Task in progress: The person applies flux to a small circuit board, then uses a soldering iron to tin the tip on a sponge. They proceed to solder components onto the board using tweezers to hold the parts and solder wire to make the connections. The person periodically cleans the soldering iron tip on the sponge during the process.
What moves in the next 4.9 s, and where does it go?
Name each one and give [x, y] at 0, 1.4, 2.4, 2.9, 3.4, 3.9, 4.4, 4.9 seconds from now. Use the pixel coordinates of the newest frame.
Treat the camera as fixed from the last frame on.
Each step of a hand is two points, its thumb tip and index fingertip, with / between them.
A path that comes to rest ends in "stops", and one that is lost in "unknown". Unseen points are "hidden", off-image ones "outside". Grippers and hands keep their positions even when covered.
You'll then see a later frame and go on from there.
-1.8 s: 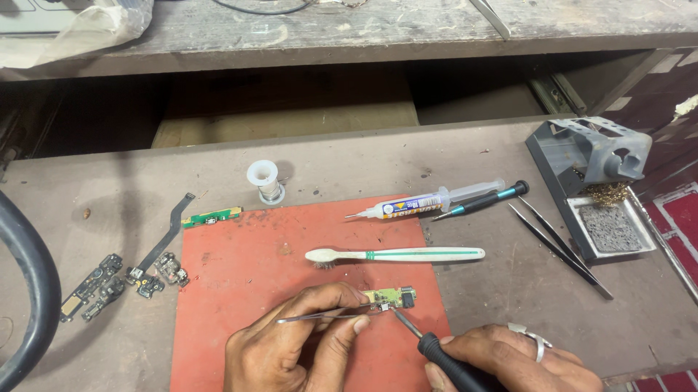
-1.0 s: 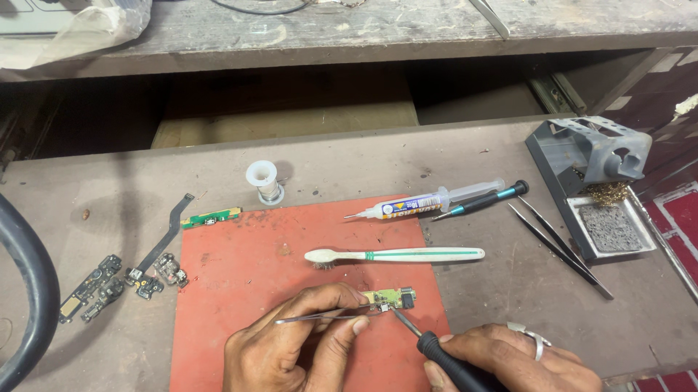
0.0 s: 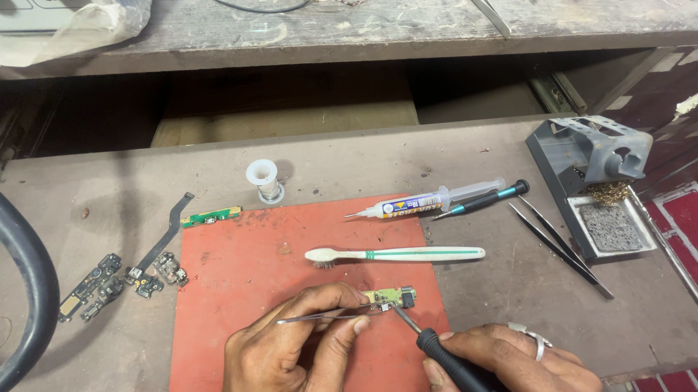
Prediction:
soldering iron with dark blue handle: [455, 368] [458, 361] [459, 360] [459, 360] [459, 362] [470, 365] [523, 363] [583, 349]
silver metal tweezers: [327, 315] [329, 319] [329, 318] [330, 319] [330, 318] [326, 313] [336, 379] [419, 273]
left hand: [356, 317]/[352, 301] [357, 319]/[355, 300] [358, 318]/[353, 302] [357, 318]/[353, 301] [358, 319]/[353, 302] [354, 319]/[350, 298] [336, 299]/[367, 245] [360, 300]/[380, 283]
right hand: [427, 353]/[447, 345] [433, 349]/[450, 332] [435, 344]/[451, 332] [434, 344]/[451, 334] [432, 345]/[449, 337] [439, 344]/[455, 331] [485, 344]/[497, 317] [539, 320]/[541, 302]

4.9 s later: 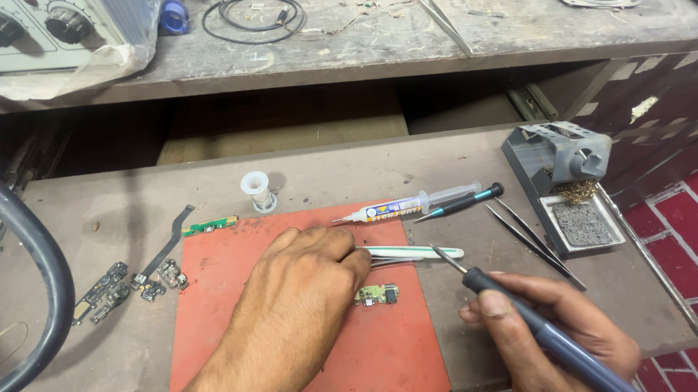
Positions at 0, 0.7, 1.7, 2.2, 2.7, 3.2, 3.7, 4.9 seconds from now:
soldering iron with dark blue handle: [534, 322] outside outside outside outside outside outside outside
silver metal tweezers: [390, 261] [434, 258] stops
left hand: [337, 284]/[355, 269] [572, 217]/[578, 199] [591, 143]/[594, 128] [588, 144]/[582, 134] [589, 150]/[587, 133] stops
right hand: [496, 299]/[500, 285] [649, 263]/[660, 239] [670, 217]/[678, 204] [644, 210]/[655, 194] [640, 208]/[650, 189] [644, 209]/[653, 187] [675, 207]/[684, 195] [656, 208]/[665, 189]

